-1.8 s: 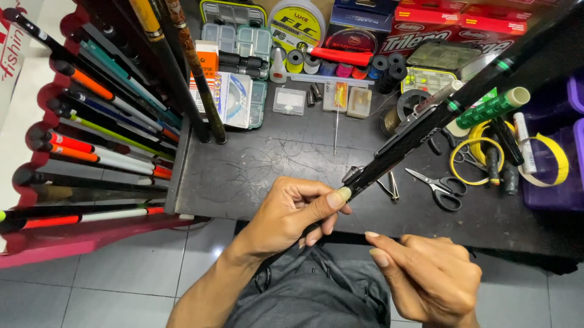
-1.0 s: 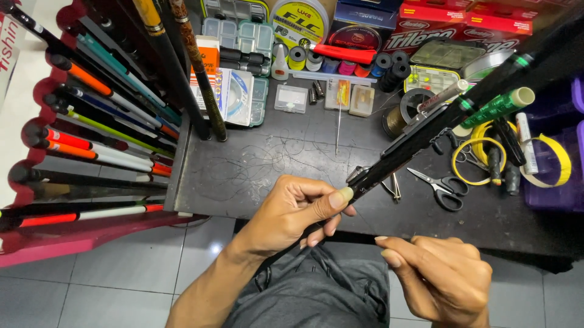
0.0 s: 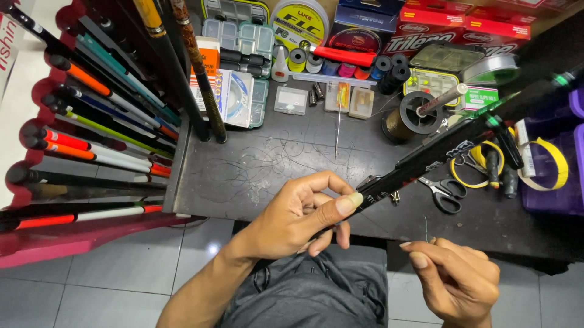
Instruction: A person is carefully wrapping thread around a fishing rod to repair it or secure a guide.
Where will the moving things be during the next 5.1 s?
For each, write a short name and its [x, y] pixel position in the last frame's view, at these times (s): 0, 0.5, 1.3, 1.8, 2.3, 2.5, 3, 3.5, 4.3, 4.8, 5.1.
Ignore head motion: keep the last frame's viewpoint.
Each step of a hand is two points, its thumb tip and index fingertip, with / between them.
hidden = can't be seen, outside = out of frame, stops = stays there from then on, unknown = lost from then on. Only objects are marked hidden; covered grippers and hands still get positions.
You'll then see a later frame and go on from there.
black fishing rod with metal reel seat: [459, 139] [465, 133] [462, 126] [468, 132] [464, 132] [461, 129] [449, 117] [455, 119] [455, 119] [448, 115] [457, 120]
thin green thread strand: [426, 233] [426, 237] [439, 246] [435, 248] [435, 245] [435, 247] [443, 245] [439, 245] [444, 246] [449, 251] [445, 239]
left hand: [352, 203]/[355, 209] [367, 224]/[348, 200] [362, 218]/[366, 203] [363, 218]/[351, 197] [363, 217]/[358, 204] [361, 213]/[354, 198] [357, 206]/[346, 189] [358, 210]/[349, 192] [357, 210]/[350, 190] [355, 206]/[343, 181] [359, 213]/[348, 191]
right hand: [416, 252]/[409, 244] [419, 254]/[413, 251] [434, 259]/[433, 274] [440, 260]/[455, 288] [430, 254]/[454, 287] [429, 266]/[455, 290] [437, 263]/[443, 248] [425, 257]/[429, 250] [440, 259]/[439, 253] [442, 263]/[440, 258] [440, 254]/[440, 249]

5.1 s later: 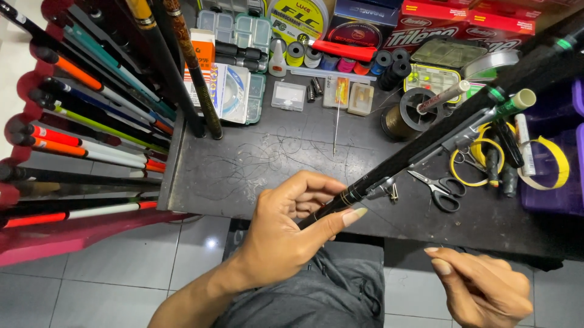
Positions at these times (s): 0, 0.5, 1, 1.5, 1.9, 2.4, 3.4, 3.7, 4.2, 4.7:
black fishing rod with metal reel seat: [459, 120] [464, 132] [470, 140] [472, 145] [467, 140] [469, 144] [455, 136] [442, 128] [437, 130] [438, 121]
thin green thread strand: [443, 241] [436, 223] [430, 206] [432, 208] [430, 206] [432, 210] [416, 227] hidden hidden hidden
left hand: [356, 216]/[345, 192] [351, 220]/[351, 206] [359, 227]/[347, 204] [363, 233]/[365, 223] [358, 224]/[353, 205] [362, 230]/[361, 200] [350, 218]/[354, 204] [333, 218]/[337, 206] [324, 221]/[330, 211] [325, 212]/[335, 203]
right hand: [438, 255]/[438, 250] [436, 255]/[436, 248] [432, 254]/[433, 248] [429, 255]/[427, 249] [430, 257]/[428, 251] [425, 253]/[422, 250] [402, 242]/[397, 237] [398, 242]/[395, 202] [355, 221]/[351, 212] [356, 260]/[331, 229]

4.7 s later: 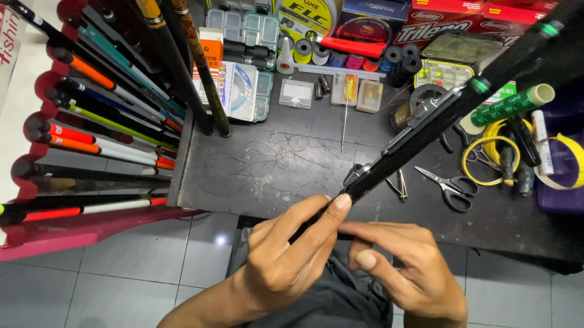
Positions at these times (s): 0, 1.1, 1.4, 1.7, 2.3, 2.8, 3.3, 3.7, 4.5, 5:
black fishing rod with metal reel seat: [447, 115] [467, 119] [477, 128] [489, 133] [487, 135] [488, 138] [482, 137] [472, 132] [472, 140] [482, 150]
left hand: [330, 208]/[340, 199] [344, 208]/[355, 199] [344, 208]/[355, 201] [348, 209]/[362, 203] [357, 212]/[365, 201] [359, 217]/[359, 199] [358, 232]/[360, 198] [363, 229]/[351, 191] [362, 229]/[358, 205] [367, 235]/[358, 216]
right hand: [362, 257]/[337, 226] [407, 219]/[400, 219] [417, 209]/[407, 211] [423, 208]/[411, 208] [410, 228]/[417, 161] [412, 228]/[417, 161] [421, 230]/[427, 169] [420, 234]/[428, 172] [421, 237]/[430, 172] [418, 234]/[424, 168]

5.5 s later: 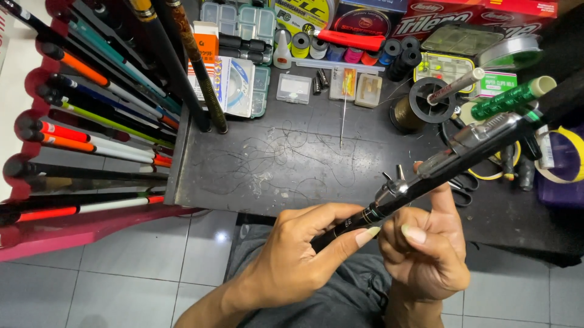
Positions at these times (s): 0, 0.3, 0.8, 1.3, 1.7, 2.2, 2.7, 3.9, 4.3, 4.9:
black fishing rod with metal reel seat: [485, 148] [492, 149] [497, 155] [481, 135] [478, 130] [485, 142] [486, 147] [497, 157] [490, 148] [482, 128]
thin green thread strand: hidden hidden hidden [420, 146] [426, 147] [425, 150] [427, 150] [431, 153] hidden hidden
left hand: [365, 236]/[369, 213] [365, 227]/[366, 208] [365, 233]/[357, 212] [355, 229]/[360, 210] [361, 227]/[349, 202] [365, 223]/[353, 202] [366, 236]/[363, 214] [369, 236]/[362, 212] [365, 236]/[369, 215] [365, 223]/[357, 199]
right hand: [414, 231]/[421, 163] [406, 233]/[415, 165] [414, 236]/[424, 166] [423, 233]/[436, 166] [424, 232]/[438, 166] [425, 236]/[439, 172] [422, 233]/[430, 168] [417, 232]/[428, 165] [421, 232]/[433, 176] [419, 237]/[427, 167]

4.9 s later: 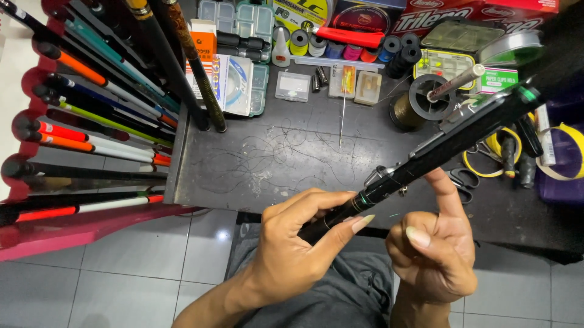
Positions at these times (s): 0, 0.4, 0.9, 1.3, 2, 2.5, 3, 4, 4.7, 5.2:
black fishing rod with metal reel seat: [481, 126] [487, 144] [490, 149] [480, 143] [492, 152] [485, 141] [487, 146] [485, 150] [448, 144] [409, 132]
left hand: [363, 222]/[356, 198] [358, 231]/[369, 209] [368, 238]/[363, 215] [368, 225]/[362, 201] [366, 233]/[364, 211] [370, 241]/[362, 207] [369, 238]/[369, 217] [369, 232]/[382, 234] [352, 223]/[355, 224] [323, 220]/[324, 219]
right hand: [418, 236]/[426, 166] [417, 232]/[423, 164] [414, 232]/[420, 164] [415, 235]/[423, 172] [414, 230]/[422, 163] [422, 235]/[434, 175] [419, 236]/[429, 170] [413, 237]/[420, 170] [373, 236]/[368, 203] [351, 233]/[352, 209]

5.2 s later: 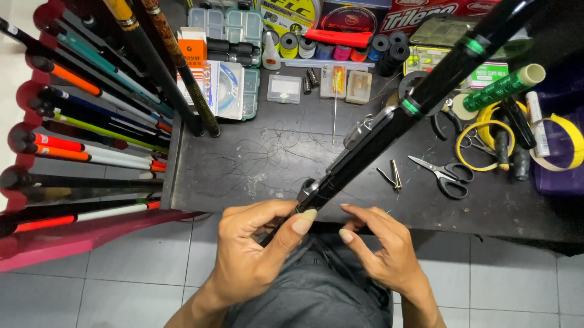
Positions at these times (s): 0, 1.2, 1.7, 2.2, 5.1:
black fishing rod with metal reel seat: [389, 129] [297, 124] [299, 123] [350, 133] [411, 153]
left hand: [308, 219]/[311, 219] [242, 227]/[247, 228] [244, 221]/[247, 219] [275, 216]/[272, 211] [255, 239]/[256, 254]
right hand: [343, 231]/[344, 208] outside unknown

